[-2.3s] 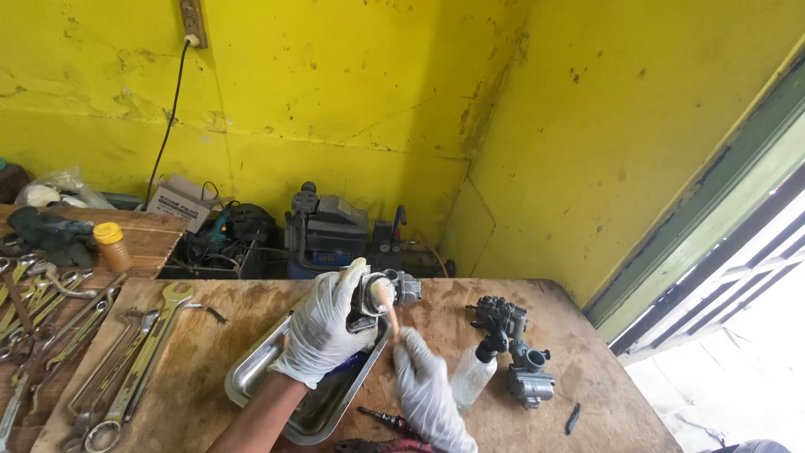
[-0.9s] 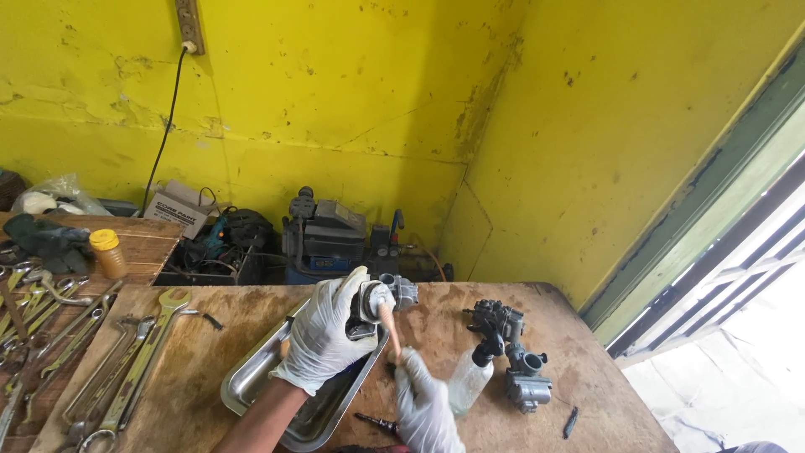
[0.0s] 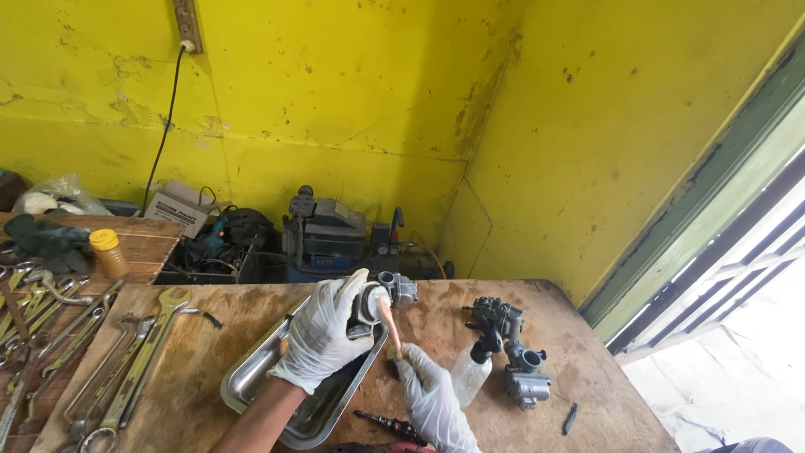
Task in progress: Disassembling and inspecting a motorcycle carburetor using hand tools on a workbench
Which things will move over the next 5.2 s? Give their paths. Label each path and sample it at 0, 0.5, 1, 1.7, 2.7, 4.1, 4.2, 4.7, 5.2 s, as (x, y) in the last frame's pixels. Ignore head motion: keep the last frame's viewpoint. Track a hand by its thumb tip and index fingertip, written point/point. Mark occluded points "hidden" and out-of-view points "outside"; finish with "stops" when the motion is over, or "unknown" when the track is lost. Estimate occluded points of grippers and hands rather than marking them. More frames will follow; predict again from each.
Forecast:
grey metal carburetor body: (365, 311) (364, 310) (368, 311) (372, 314) (366, 311) (370, 315) (372, 316) (370, 319) (343, 296)
pink toothbrush: (396, 340) (390, 341) (405, 331) (403, 322) (405, 335) (390, 344) (407, 332) (396, 337) (382, 362)
left hand: (375, 326)/(363, 271) (381, 324)/(361, 271) (378, 324)/(365, 273) (379, 327)/(367, 275) (377, 329)/(361, 269) (383, 340)/(366, 275) (377, 339)/(366, 275) (374, 346)/(367, 278) (349, 322)/(325, 255)
right hand: (400, 360)/(390, 357) (391, 372)/(395, 344) (407, 358)/(405, 342) (405, 346)/(402, 333) (406, 364)/(404, 346) (397, 373)/(396, 352) (409, 355)/(404, 345) (402, 360)/(396, 346) (387, 383)/(386, 356)

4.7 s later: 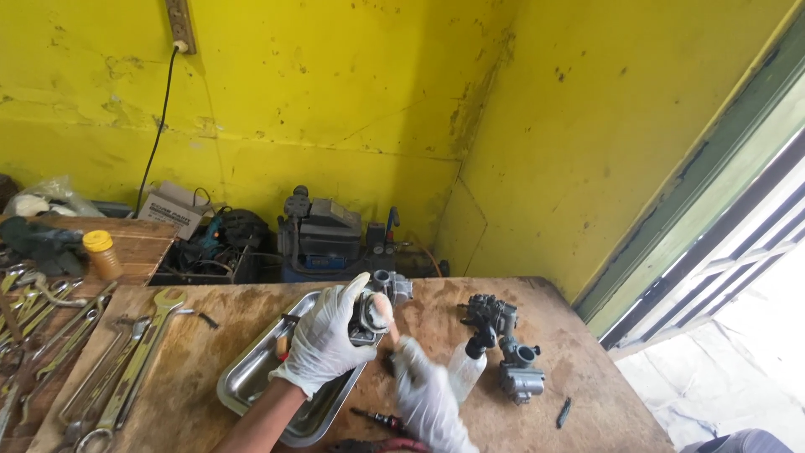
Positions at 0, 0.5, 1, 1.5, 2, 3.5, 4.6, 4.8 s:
grey metal carburetor body: (367, 316) (341, 292) (348, 295) (351, 300) (347, 296) (349, 299) (355, 302) (355, 303)
pink toothbrush: (394, 333) (379, 359) (380, 369) (387, 378) stops
clear spray bottle with black nozzle: (467, 369) (467, 369) (467, 369) (461, 373) (420, 368) stops
left hand: (372, 342)/(365, 275) (347, 319)/(323, 252) (351, 329)/(333, 254) (355, 332)/(341, 258) (342, 321)/(342, 265) (343, 325)/(346, 269) stops
right hand: (399, 357)/(394, 343) (385, 379)/(384, 353) (384, 379)/(384, 366) (447, 334)/(449, 308) (374, 322)/(376, 324) (376, 335)/(366, 327) (376, 328)/(367, 318) (375, 326)/(366, 315)

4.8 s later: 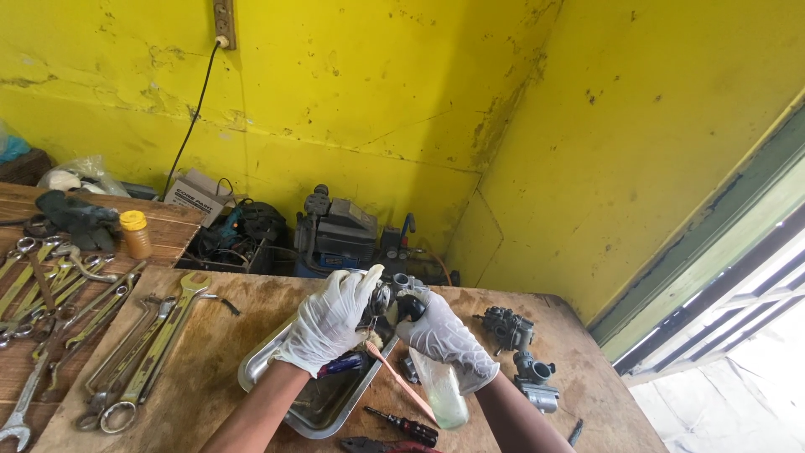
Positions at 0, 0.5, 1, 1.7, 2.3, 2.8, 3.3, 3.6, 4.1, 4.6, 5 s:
grey metal carburetor body: (376, 302) (377, 303) (382, 302) (377, 302) (377, 305) (394, 312) (394, 317) (397, 322) (382, 326) (384, 329) (393, 332)
clear spray bottle with black nozzle: (435, 375) (437, 372) (443, 371) (440, 388) (442, 394) (444, 390) (442, 392) (446, 391) (438, 394) (443, 388) (453, 388)
left hand: (365, 328)/(373, 273) (368, 331)/(376, 273) (372, 335)/(379, 274) (371, 327)/(377, 266) (381, 331)/(373, 263) (386, 333)/(396, 269) (383, 345)/(398, 281) (384, 348)/(401, 288) (369, 349)/(397, 292) (362, 342)/(401, 291) (362, 340)/(400, 290)
right hand: (396, 327)/(387, 315) (398, 320)/(391, 309) (405, 318)/(398, 308) (411, 339)/(403, 336) (419, 348)/(394, 345) (427, 348)/(414, 347) (409, 348)/(399, 326) (406, 349)/(401, 326) (399, 346)/(388, 324) (403, 338)/(384, 309) (412, 340)/(388, 305)

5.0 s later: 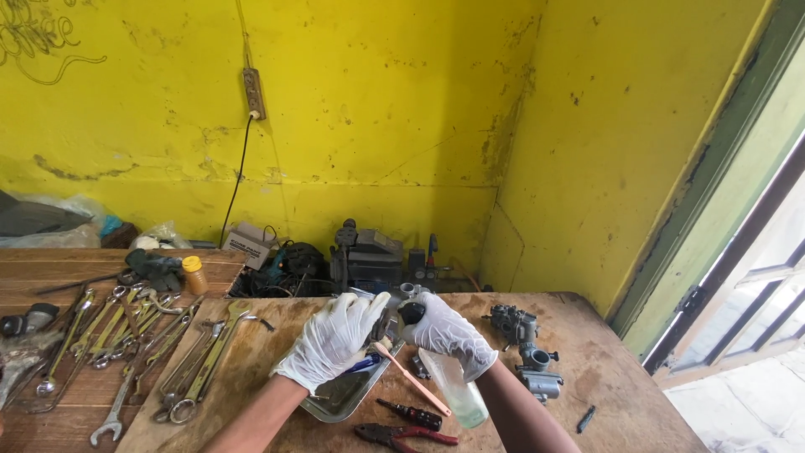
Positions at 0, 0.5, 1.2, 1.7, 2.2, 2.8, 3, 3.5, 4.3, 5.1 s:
grey metal carburetor body: (381, 323) (372, 317) (361, 312) (359, 311) (369, 309) (365, 307) (364, 308) (357, 312) (354, 316) (352, 320)
clear spray bottle with black nozzle: (447, 374) (451, 379) (446, 388) (449, 388) (448, 399) (431, 411) (432, 412) (468, 356) (480, 354) (486, 349)
left hand: (359, 334)/(380, 286) (365, 338)/(376, 285) (368, 335)/(350, 268) (359, 323)/(339, 267) (370, 315)/(351, 274) (369, 310)/(349, 276) (368, 307)/(348, 278) (368, 315)/(341, 280) (366, 313)/(346, 290) (349, 315)/(341, 296)
right hand: (397, 329)/(379, 302) (407, 337)/(382, 305) (410, 350)/(401, 348) (412, 348)/(397, 341) (411, 347)/(415, 355) (387, 357)/(392, 367) (389, 354)/(385, 358) (458, 312)/(455, 297) (469, 307)/(498, 281) (419, 353)/(423, 328)

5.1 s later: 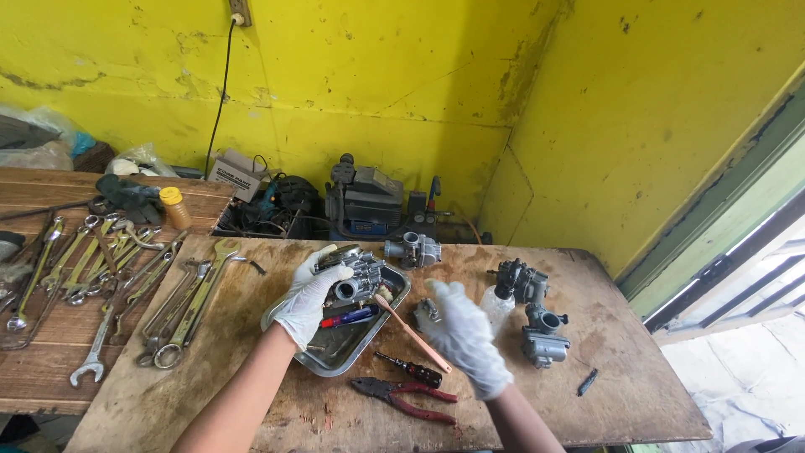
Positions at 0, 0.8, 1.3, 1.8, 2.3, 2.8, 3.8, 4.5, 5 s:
grey metal carburetor body: (352, 274) (342, 286) (338, 287) (338, 288) (336, 286) (332, 265) (320, 279) (309, 276) (316, 278)
left hand: (349, 270)/(339, 246) (339, 281)/(329, 257) (349, 286)/(329, 258) (346, 285)/(328, 262) (340, 279)/(323, 260) (330, 256)/(320, 247) (308, 262)/(307, 266) (281, 267)/(303, 264) (289, 270)/(313, 267)
right hand: (422, 312)/(428, 285) (427, 319)/(418, 309) (429, 304)/(424, 297) (423, 304)/(419, 296) (434, 309)/(437, 303) (380, 295)/(380, 285) (331, 315)/(340, 311) (346, 290)/(339, 286) (338, 294)/(336, 291)

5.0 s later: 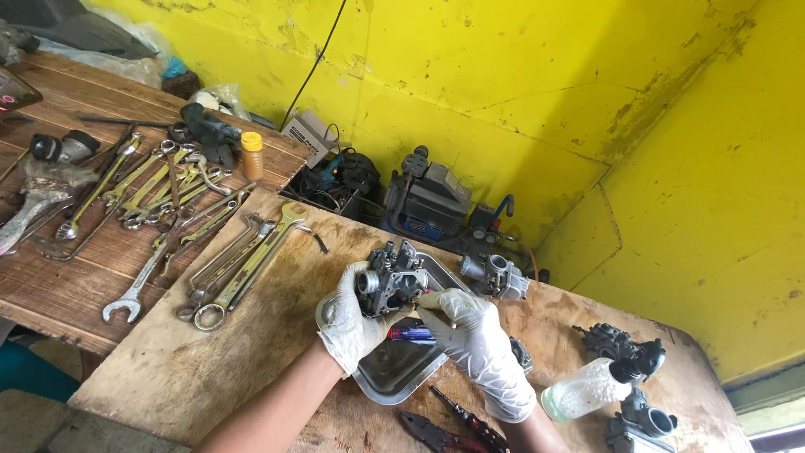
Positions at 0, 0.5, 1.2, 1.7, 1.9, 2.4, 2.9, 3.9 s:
grey metal carburetor body: (391, 279) (393, 283) (391, 284) (388, 285) (378, 275) (351, 262) (348, 259) (364, 268)
left hand: (365, 262)/(389, 265) (367, 264)/(391, 269) (364, 268)/(388, 270) (360, 269)/(388, 272) (351, 259)/(364, 268) (322, 249)/(337, 258) (318, 246)/(329, 257) (334, 250)/(338, 270)
right hand: (420, 311)/(419, 306) (414, 319)/(416, 303) (416, 314)/(415, 299) (445, 310)/(433, 301) (449, 303)/(447, 296) (448, 323)/(456, 318) (404, 341)/(407, 333) (433, 330)/(443, 325)

